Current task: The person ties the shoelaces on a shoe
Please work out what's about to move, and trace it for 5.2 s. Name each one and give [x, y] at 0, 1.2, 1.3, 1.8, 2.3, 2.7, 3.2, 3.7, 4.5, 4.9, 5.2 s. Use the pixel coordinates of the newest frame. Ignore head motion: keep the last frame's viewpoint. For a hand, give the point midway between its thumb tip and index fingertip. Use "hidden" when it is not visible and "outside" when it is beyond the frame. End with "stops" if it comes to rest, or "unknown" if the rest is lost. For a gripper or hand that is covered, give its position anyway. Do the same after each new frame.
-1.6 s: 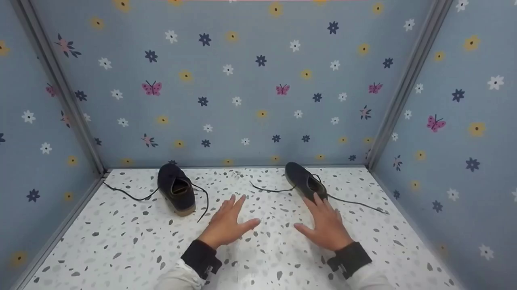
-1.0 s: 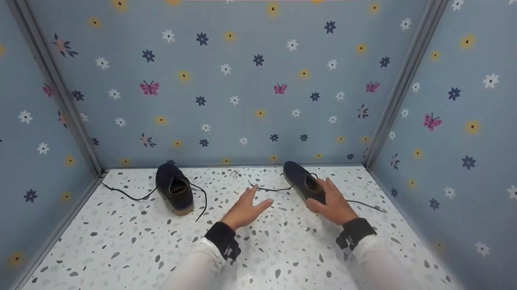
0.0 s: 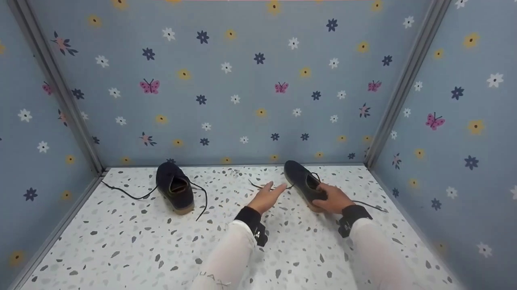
dark navy shoe: [305, 184] [290, 195] [289, 194] [279, 206] [268, 218] [261, 223] stops
black shoelace: [302, 181] [288, 187] [288, 187] [280, 195] [268, 204] [263, 210] stops
left hand: [273, 179] [282, 188] [282, 189] [274, 202] [259, 215] [252, 221] [249, 221] [240, 214] [234, 206] stops
right hand: [308, 194] [295, 207] [294, 209] [281, 222] [267, 237] [259, 243] [266, 228] [295, 211] [314, 210] stops

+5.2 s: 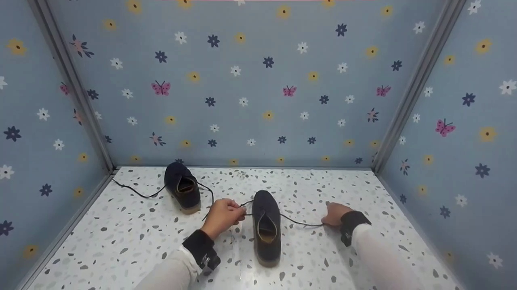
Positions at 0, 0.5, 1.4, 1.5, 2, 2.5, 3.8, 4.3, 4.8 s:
black shoelace: [269, 213] [269, 212] [270, 212] [269, 213] [271, 212] [274, 212] [277, 209] [277, 207] [278, 199]
left hand: [237, 206] [236, 201] [238, 190] [239, 188] [252, 179] [266, 181] [256, 194] [261, 191] [267, 194]
right hand: [322, 212] [319, 212] [313, 196] [310, 193] [307, 195] [311, 196] [304, 176] [297, 170] [289, 157]

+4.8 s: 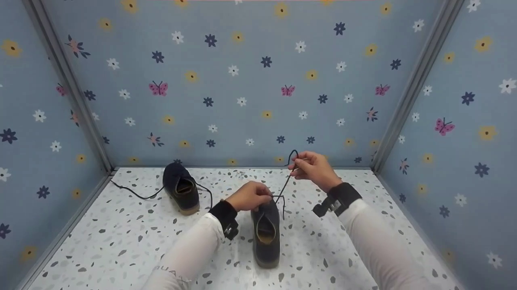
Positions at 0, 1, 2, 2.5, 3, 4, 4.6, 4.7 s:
right hand: [288, 157] [274, 154] [284, 189] [277, 201] [286, 201] [295, 200] [293, 195] [293, 194]

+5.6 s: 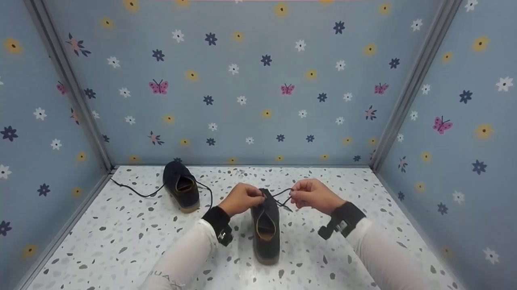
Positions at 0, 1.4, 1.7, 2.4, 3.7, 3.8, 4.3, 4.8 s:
right hand: [286, 191] [274, 197] [272, 200] [267, 205] [275, 209] [277, 208] [276, 198] [267, 194]

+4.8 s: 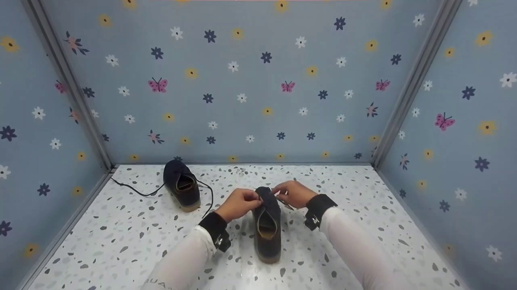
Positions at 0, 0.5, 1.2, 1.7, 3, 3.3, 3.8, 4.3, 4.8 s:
left hand: [255, 200] [255, 200] [255, 200] [255, 200] [257, 196] [257, 195] [256, 188] [251, 180] [249, 176]
right hand: [268, 192] [261, 197] [268, 193] [278, 182] [278, 169] [280, 169] [274, 176] [278, 174] [280, 174]

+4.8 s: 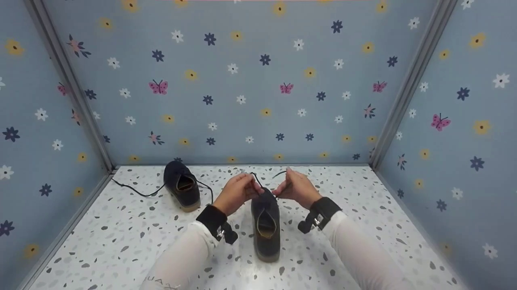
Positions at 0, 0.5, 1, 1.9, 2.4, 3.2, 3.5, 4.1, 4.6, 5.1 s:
left hand: [248, 176] [247, 175] [246, 175] [247, 180] [245, 182] [236, 187] [235, 188] [235, 188] [234, 185] [234, 182]
right hand: [279, 174] [275, 174] [278, 174] [276, 175] [282, 175] [291, 179] [292, 181] [295, 184] [292, 184] [287, 190]

